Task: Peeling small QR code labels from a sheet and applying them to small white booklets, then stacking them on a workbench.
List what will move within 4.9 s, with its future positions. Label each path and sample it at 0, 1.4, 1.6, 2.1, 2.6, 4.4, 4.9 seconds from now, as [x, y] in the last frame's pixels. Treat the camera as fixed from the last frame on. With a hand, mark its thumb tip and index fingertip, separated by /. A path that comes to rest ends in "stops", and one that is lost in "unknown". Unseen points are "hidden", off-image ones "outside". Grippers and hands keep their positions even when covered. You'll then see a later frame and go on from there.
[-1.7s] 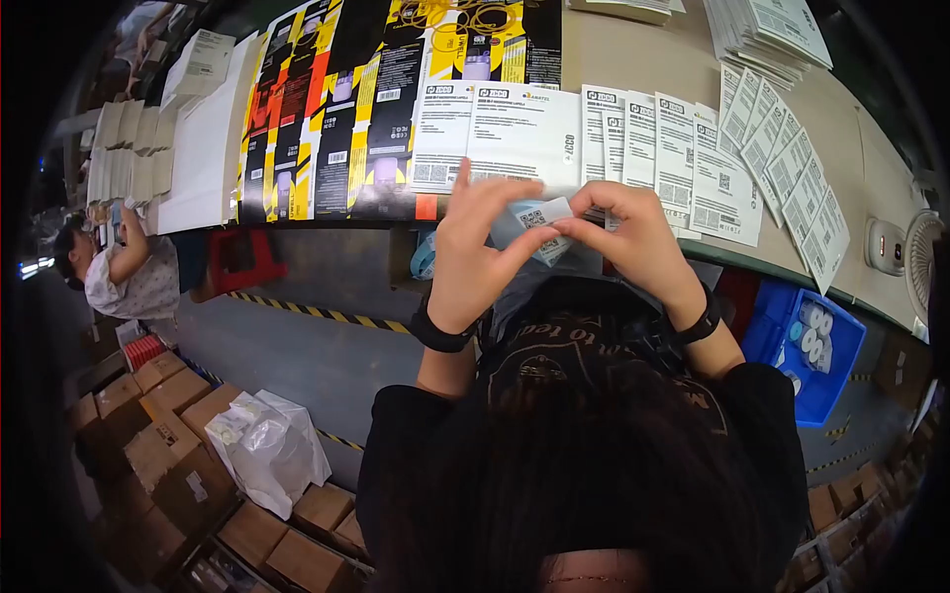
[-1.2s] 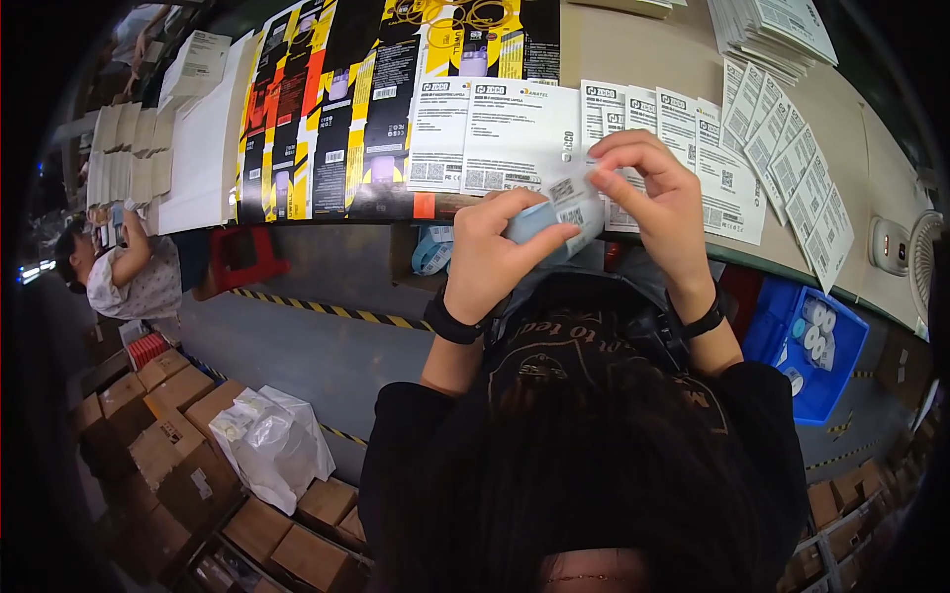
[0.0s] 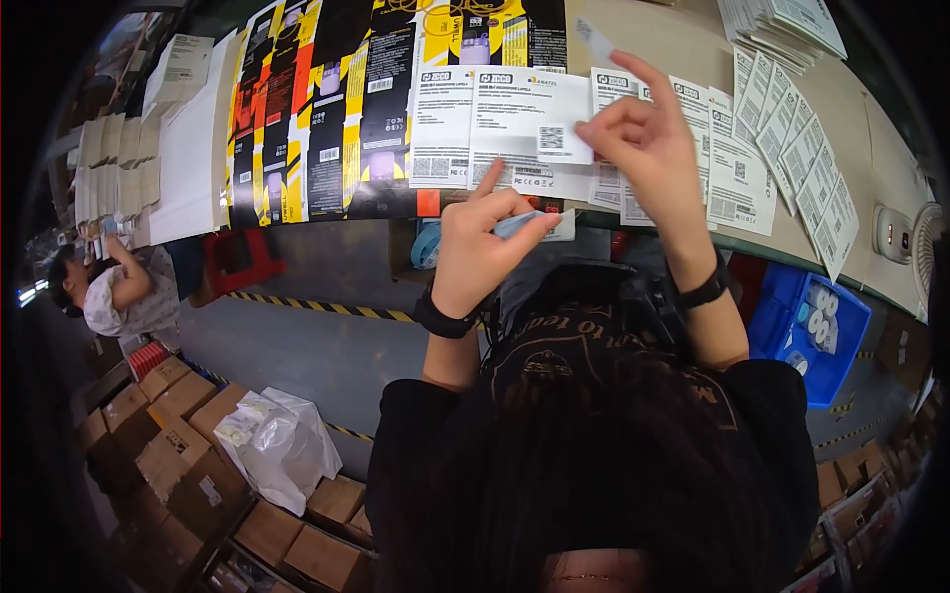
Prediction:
blue backing strip of QR labels: [531, 225] hidden [552, 231] [525, 239] [546, 246] hidden [545, 240]
small QR code label: [595, 40] [550, 60] [542, 69] [464, 92] [495, 123] [489, 128] [488, 127]
small QR code label: [560, 141] [530, 131] [526, 130] hidden hidden hidden hidden
white printed booklet: [530, 130] [530, 130] [523, 131] [553, 115] [560, 159] stops
white printed booklet: [442, 127] [442, 127] [442, 127] [442, 127] [474, 130] [482, 131] [482, 131]
right hand: [582, 132]/[603, 62] [547, 123]/[562, 69] [549, 121]/[558, 73] [499, 182]/[477, 118] [514, 120]/[518, 109] [502, 120]/[511, 124] [503, 121]/[512, 122]

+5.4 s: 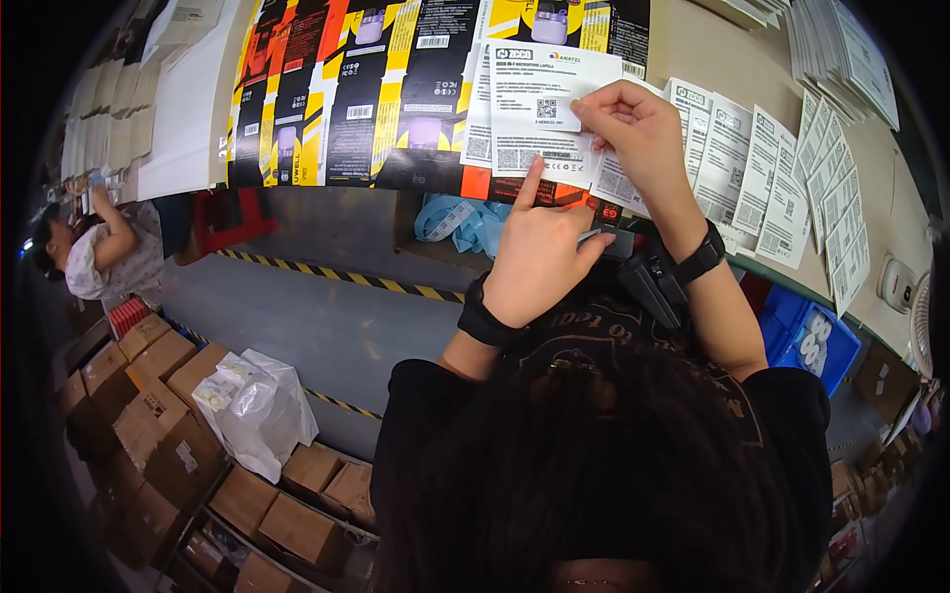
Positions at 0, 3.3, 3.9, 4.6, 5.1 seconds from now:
blue backing strip of QR labels: [594, 237] hidden [594, 234] [581, 235] [504, 169]
right hand: [573, 109]/[580, 110] [566, 107]/[576, 113] [551, 102]/[600, 99] [518, 89]/[565, 93] [792, 203]/[794, 197]

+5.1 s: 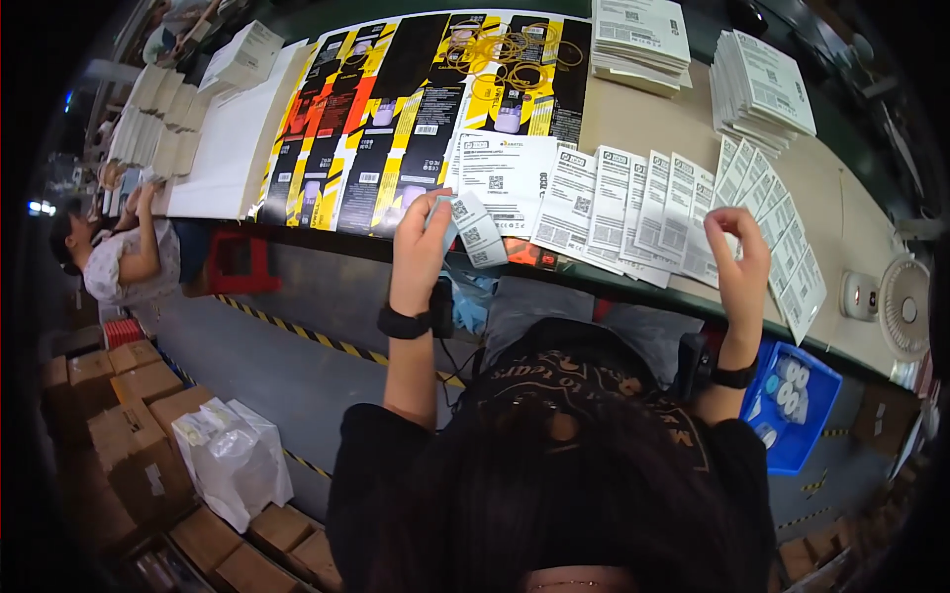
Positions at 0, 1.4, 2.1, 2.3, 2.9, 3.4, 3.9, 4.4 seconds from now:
blue backing strip of QR labels: [469, 227] [640, 221] [582, 225] [582, 229] [635, 239] [634, 210] [642, 238] [645, 254]
bunch of white booklets: [698, 219] [721, 215] [692, 210] [690, 210] [701, 211] [685, 192] [698, 193] [699, 187]
left hand: [441, 201]/[453, 209] [660, 168]/[667, 171] [585, 167]/[590, 177] [586, 164]/[595, 170] [675, 184]/[677, 192] [669, 145]/[670, 160] [671, 186]/[667, 191] [644, 229]/[645, 219]
right hand: [705, 227]/[708, 222] [764, 254]/[788, 228] [774, 224]/[784, 211] [760, 218]/[777, 203] [734, 227]/[766, 207] [707, 215]/[747, 191] [738, 212]/[777, 197] [737, 225]/[758, 183]

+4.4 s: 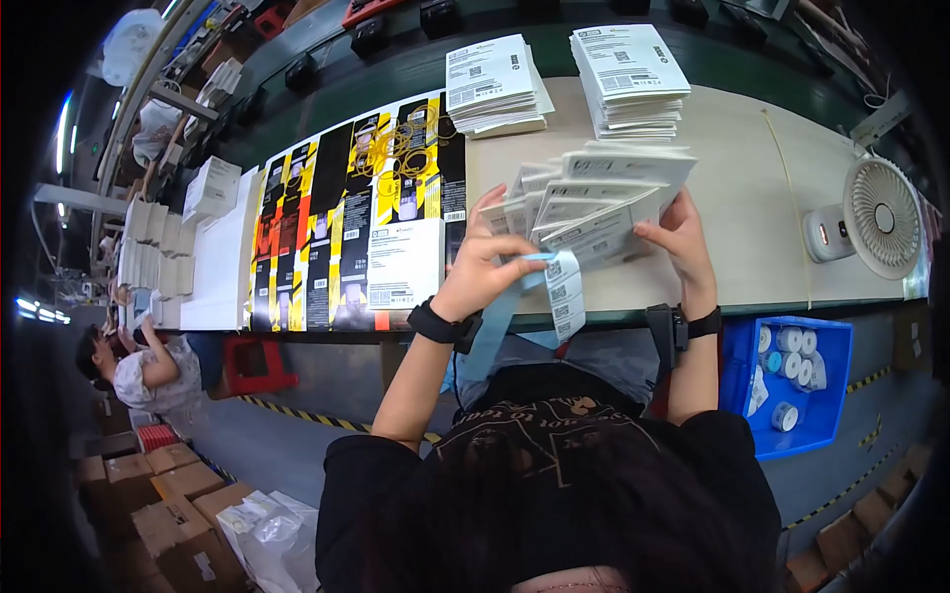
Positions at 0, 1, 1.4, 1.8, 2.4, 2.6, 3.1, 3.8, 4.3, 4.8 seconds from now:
blue backing strip of QR labels: [543, 291] [544, 308] [531, 304] [545, 297] [527, 287] [496, 314] [496, 306] [455, 349] [510, 303] [516, 307]
bunch of white booklets: [594, 205] [568, 233] [558, 214] [551, 221] [559, 232] [560, 228] [560, 225] [557, 216] [551, 224] [556, 234]
small QR code label: hidden hidden hidden hidden hidden hidden hidden [594, 333] [432, 200] [443, 195]
left hand: [535, 268]/[535, 258] [534, 304]/[536, 293] [531, 295]/[535, 285] [547, 284]/[547, 273] [519, 294]/[515, 285] [489, 319]/[484, 313] [478, 296]/[484, 296] [557, 339]/[552, 341] [537, 265]/[450, 206] [522, 245]/[464, 206]
right hand: [636, 226]/[651, 173] [596, 285]/[625, 171] [574, 269]/[602, 161] [566, 257]/[589, 179] [572, 264]/[583, 206] [575, 259]/[584, 203] [574, 254]/[580, 203] [570, 243]/[580, 194] [574, 265]/[580, 195] [564, 266]/[577, 186]

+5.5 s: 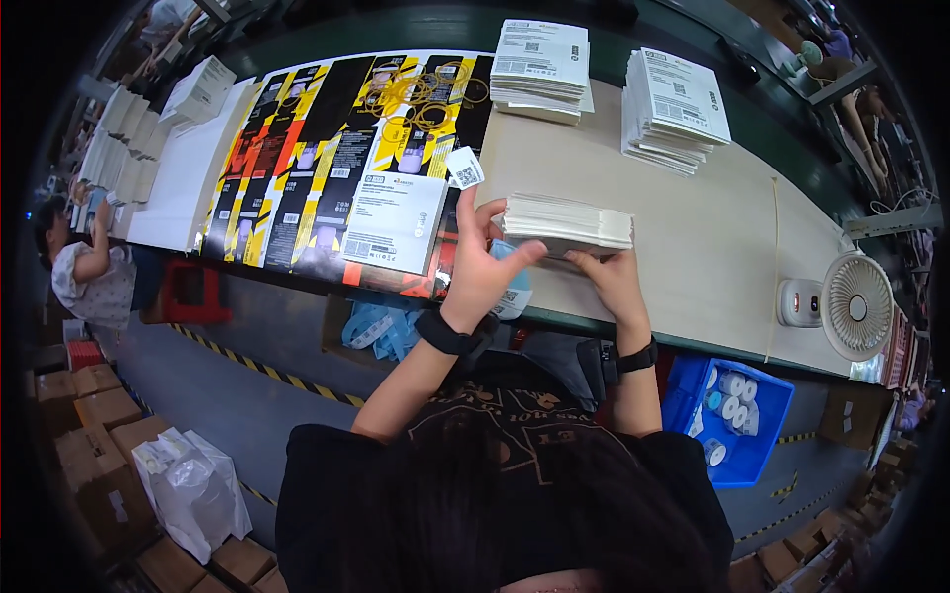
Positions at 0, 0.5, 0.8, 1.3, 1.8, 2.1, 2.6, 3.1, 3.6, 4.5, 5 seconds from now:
blue backing strip of QR labels: [512, 291] [461, 167] [471, 160] [479, 173] [365, 198] [316, 300] [434, 306] [483, 326] [447, 329] stops
bunch of white booklets: [568, 227] [544, 14] [542, 38] [546, 46] [532, 53] [532, 53] [532, 53] hidden hidden hidden hidden
short stack of white booklets: [395, 221] [395, 221] [395, 221] [395, 221] [395, 221] [395, 221] [492, 236] [499, 240] stops
small QR code label: [465, 169] outside [472, 3] [466, 14] [355, 108] [292, 186] [421, 192] [514, 255] [552, 238] [503, 237] [502, 239]
white printed booklet: [395, 219] [395, 219] [395, 219] [395, 219] [395, 219] [395, 219] [492, 234] [506, 240] stops
left hand: [530, 235]/[479, 177] outside [523, 28]/[492, 20] [523, 27]/[475, 30] [326, 38]/[355, 19] [293, 199]/[303, 191] [454, 240]/[424, 210] [508, 298]/[501, 270] [472, 297]/[475, 254] [477, 293]/[483, 267] [475, 296]/[481, 270]
right hand: [565, 255]/[589, 216] outside/[602, 2] [544, 27]/[593, 36] [555, 36]/[600, 34] [559, 45]/[607, 6] [498, 191]/[499, 169] [562, 244]/[552, 220] [559, 262]/[556, 236] [564, 238]/[565, 240] [523, 235]/[528, 239] [522, 237]/[529, 241]

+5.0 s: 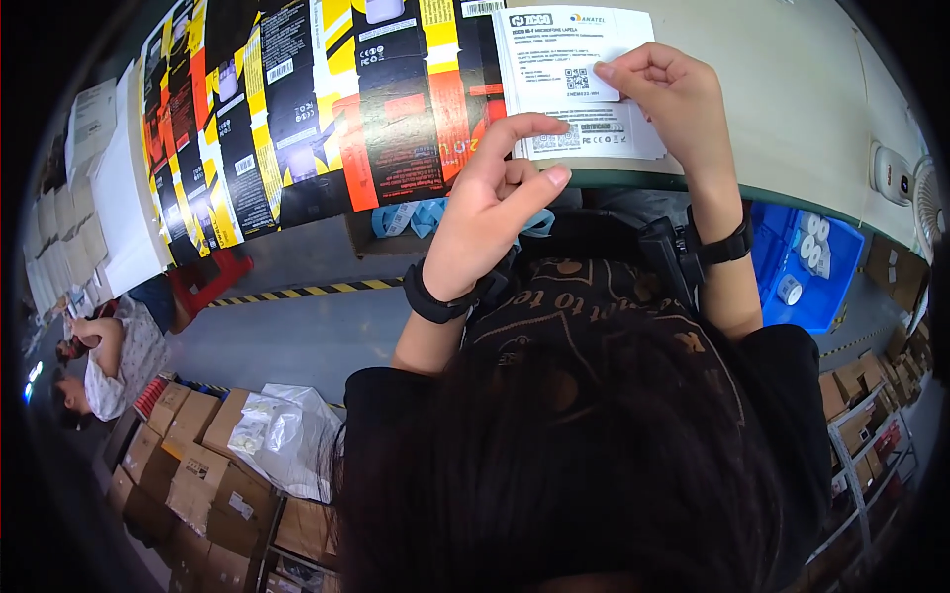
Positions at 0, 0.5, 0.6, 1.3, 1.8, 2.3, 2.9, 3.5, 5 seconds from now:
blue backing strip of QR labels: [537, 222] [539, 220] [539, 223] [526, 223] [462, 219] [528, 195] [545, 196] [566, 164] [588, 179]
small QR code label: [585, 82] [581, 81] [581, 81] [581, 81] [581, 81] [581, 81] [613, 79] hidden hidden
white printed booklet: [582, 83] [582, 83] [582, 83] [582, 83] [582, 83] [582, 83] [611, 79] [653, 86] [718, 107]
left hand: [564, 175]/[556, 130] [562, 173]/[556, 131] [564, 173]/[556, 131] [550, 164]/[549, 133] [402, 182]/[421, 135] [525, 203]/[504, 156] [538, 175]/[523, 179] [565, 147]/[564, 139] [610, 161]/[592, 146]
right hand: [599, 69]/[606, 73] [581, 73]/[643, 90] [587, 71]/[653, 92] [594, 87]/[644, 88] [519, 238]/[512, 208] [566, 213]/[564, 197] [614, 171]/[606, 90] [614, 131]/[589, 80] [647, 155]/[663, 52]

